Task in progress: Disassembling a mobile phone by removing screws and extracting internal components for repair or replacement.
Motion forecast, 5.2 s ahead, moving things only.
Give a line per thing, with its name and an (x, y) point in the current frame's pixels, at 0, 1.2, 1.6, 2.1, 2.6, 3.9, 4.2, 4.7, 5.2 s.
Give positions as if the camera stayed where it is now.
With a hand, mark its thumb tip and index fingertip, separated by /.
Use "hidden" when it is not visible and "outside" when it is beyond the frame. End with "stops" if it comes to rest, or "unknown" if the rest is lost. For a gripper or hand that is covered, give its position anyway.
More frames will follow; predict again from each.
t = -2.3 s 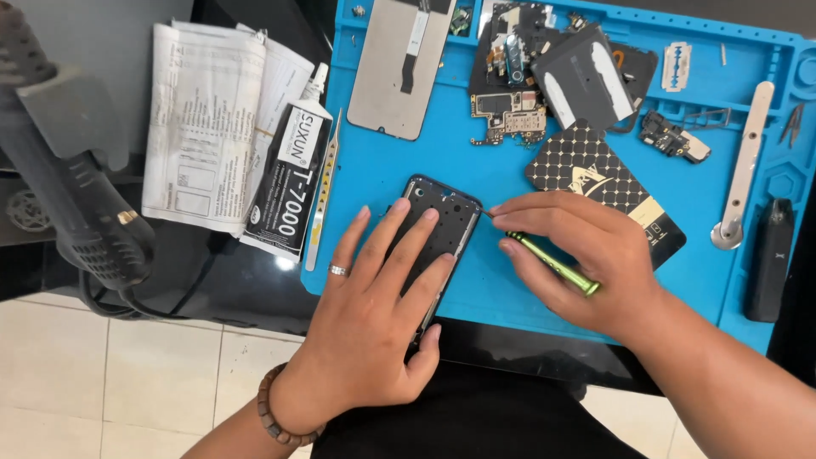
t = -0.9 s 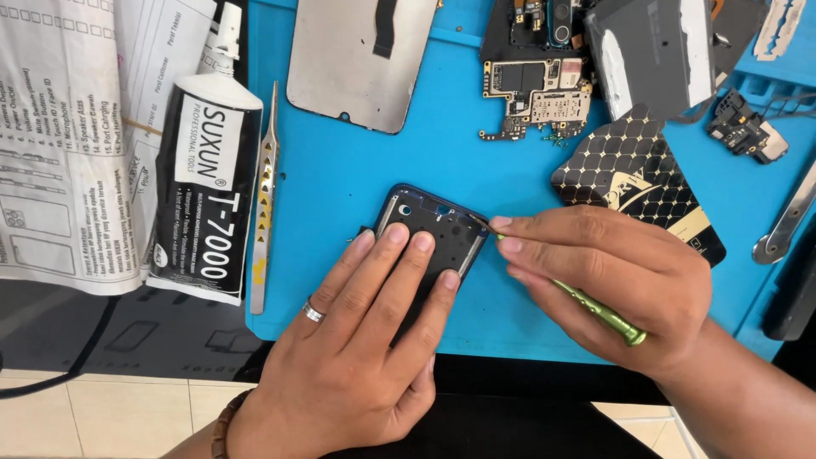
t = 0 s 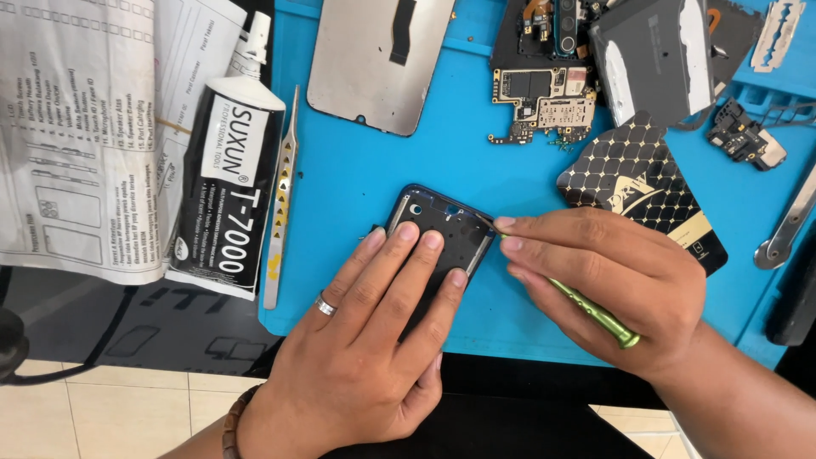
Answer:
blue-edged phone frame: (417, 283) (425, 303) (435, 313) (445, 344) (481, 354) (801, 417) (738, 381) (694, 379) (691, 386)
green precision screwdriver: (570, 293) (752, 432) (696, 458) (583, 401) outside stops
tiny black phone component: (376, 228) (376, 228) (376, 228) hidden hidden (419, 254) (521, 366) (548, 384) (525, 381)
left hand: (429, 344)/(464, 274) (451, 375)/(468, 298) (475, 345)/(405, 259) (444, 337)/(400, 247) (453, 380)/(358, 279) (413, 289)/(422, 285) (539, 435)/(540, 421) (561, 434)/(568, 435) (549, 432)/(545, 419)
right hand: (520, 271)/(509, 254) (618, 305)/(600, 276) (565, 290)/(576, 283) (557, 300)/(536, 295) (560, 369)/(543, 267) outside/(575, 339) outside/(545, 337) outside/(516, 337) outside/(514, 356)

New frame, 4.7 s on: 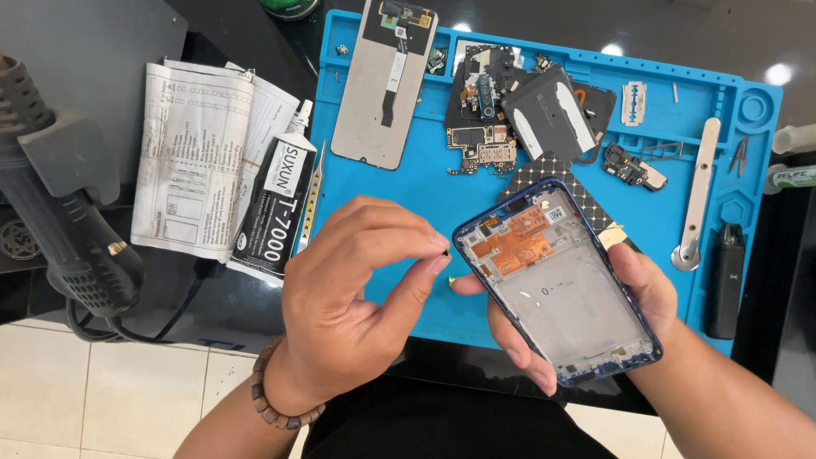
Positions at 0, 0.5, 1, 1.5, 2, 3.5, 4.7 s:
blue-edged phone frame: (557, 283) (557, 290) (549, 280) (516, 299) (513, 294) (512, 318) (541, 320)
left hand: (438, 253)/(439, 249) (436, 260)/(433, 251) (404, 240)/(412, 231) (392, 215)/(402, 210) (401, 212)/(404, 206) (401, 208)/(407, 209) (434, 115)/(447, 106)
right hand: (620, 247)/(461, 283) (618, 253)/(461, 298) (602, 246)/(456, 279) (546, 267)/(442, 294) (543, 269)/(466, 336) (546, 307)/(457, 340) (596, 313)/(472, 328)

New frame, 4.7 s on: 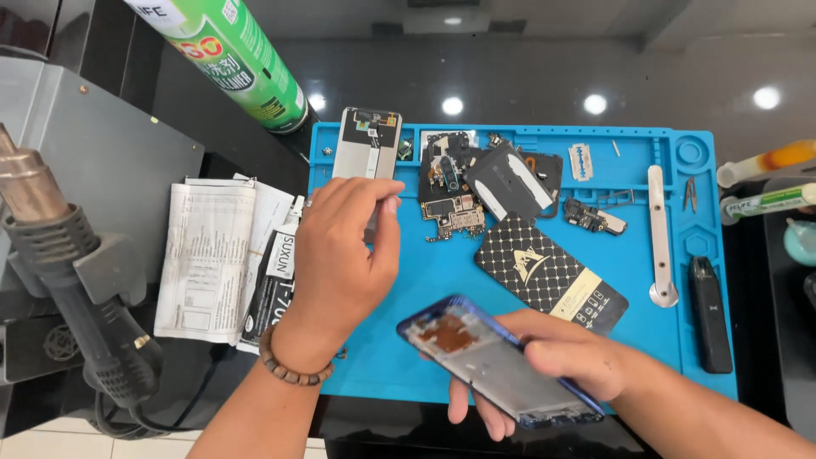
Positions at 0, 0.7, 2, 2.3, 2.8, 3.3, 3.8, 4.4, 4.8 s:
blue-edged phone frame: (497, 365) (487, 280) (470, 280) (485, 265) (489, 251) (485, 257) (482, 263) (470, 269) (483, 253)
left hand: (391, 201)/(403, 192) (434, 234)/(441, 228) (455, 247)/(446, 204) (447, 256)/(449, 181) (451, 279)/(445, 190) (439, 254)/(442, 192) (453, 267)/(443, 193) (445, 273)/(454, 192) (411, 233)/(446, 196)
right hand: (530, 352)/(447, 379) (542, 266)/(451, 265) (520, 281)/(513, 294) (541, 272)/(529, 277) (542, 271)/(533, 267) (536, 288)/(533, 280) (523, 304)/(528, 291) (490, 338)/(507, 305) (539, 282)/(547, 255)

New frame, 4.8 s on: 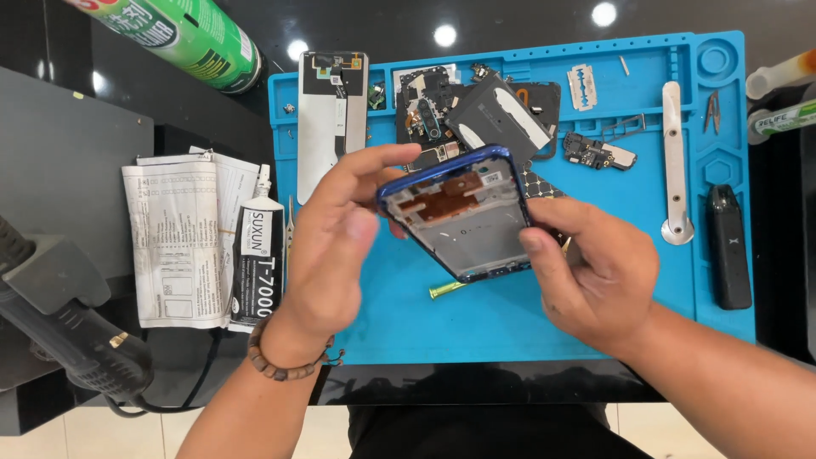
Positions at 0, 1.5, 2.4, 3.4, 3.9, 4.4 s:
blue-edged phone frame: (464, 217) (404, 231) (400, 223) stops
green precision screwdriver: (449, 288) (495, 248) (437, 258) stops
left hand: (363, 213)/(414, 156) (390, 237)/(405, 183) (381, 235)/(371, 185) (386, 231)/(365, 185) stops
right hand: (533, 240)/(541, 209) (491, 259)/(542, 223) (456, 278)/(457, 262) (462, 277)/(469, 268) (453, 279)/(468, 271) (452, 277)/(465, 274)

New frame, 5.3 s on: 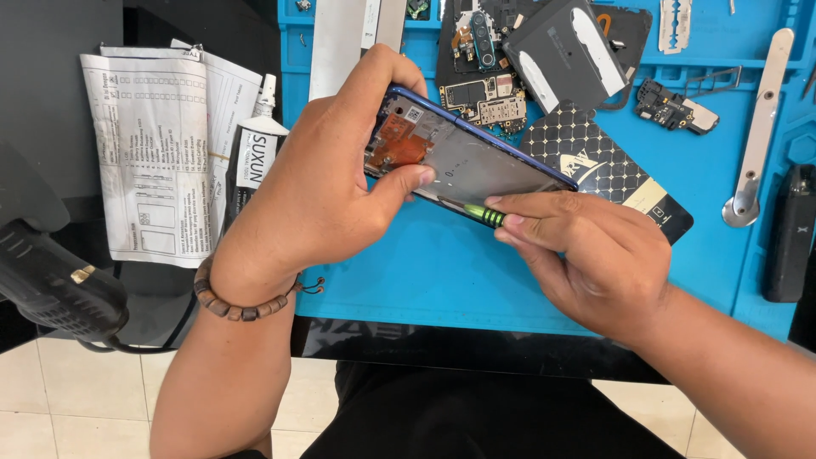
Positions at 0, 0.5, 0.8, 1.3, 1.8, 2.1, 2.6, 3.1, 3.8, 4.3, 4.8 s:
blue-edged phone frame: (462, 162) (462, 163) (462, 162) (462, 168) (463, 169) (462, 171) (467, 178) (470, 180) (473, 175) stops
left hand: (428, 173)/(420, 104) (434, 173)/(420, 104) (431, 173)/(420, 103) (434, 175)/(420, 106) (429, 176)/(422, 116) (431, 180)/(420, 119) (438, 187)/(432, 122) (442, 188)/(440, 124) (442, 188)/(436, 122) (444, 188)/(441, 123) (444, 188)/(441, 126)
right hand: (501, 236)/(515, 234) (499, 235)/(511, 233) (499, 233)/(510, 234) (494, 243)/(498, 238) (486, 235)/(447, 205) (480, 227)/(452, 202) (491, 228)/(476, 219) (490, 232)/(472, 220) (480, 237)/(475, 218) (493, 243)/(480, 222) (497, 238)/(483, 221)

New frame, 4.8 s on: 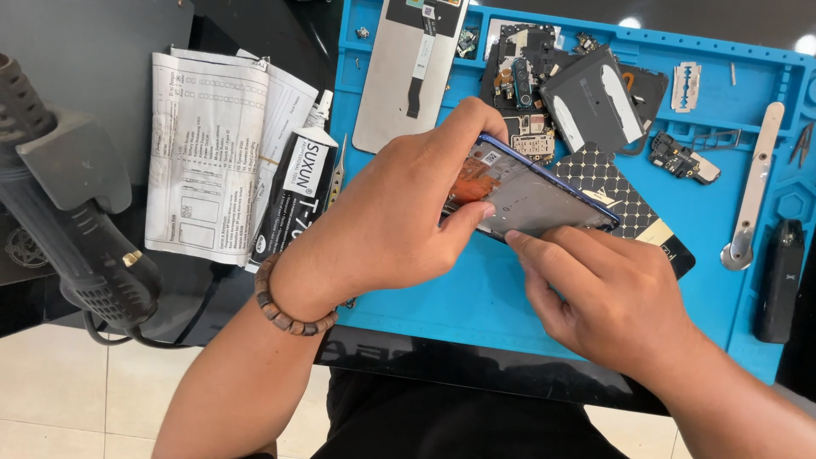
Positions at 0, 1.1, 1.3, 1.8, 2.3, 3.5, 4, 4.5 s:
right hand: (526, 257)/(515, 241) (538, 246)/(502, 236) (539, 253)/(513, 233) (538, 255)/(509, 237) (536, 258)/(505, 239) (540, 255)/(515, 243) (539, 256)/(512, 243) (538, 265)/(510, 232)

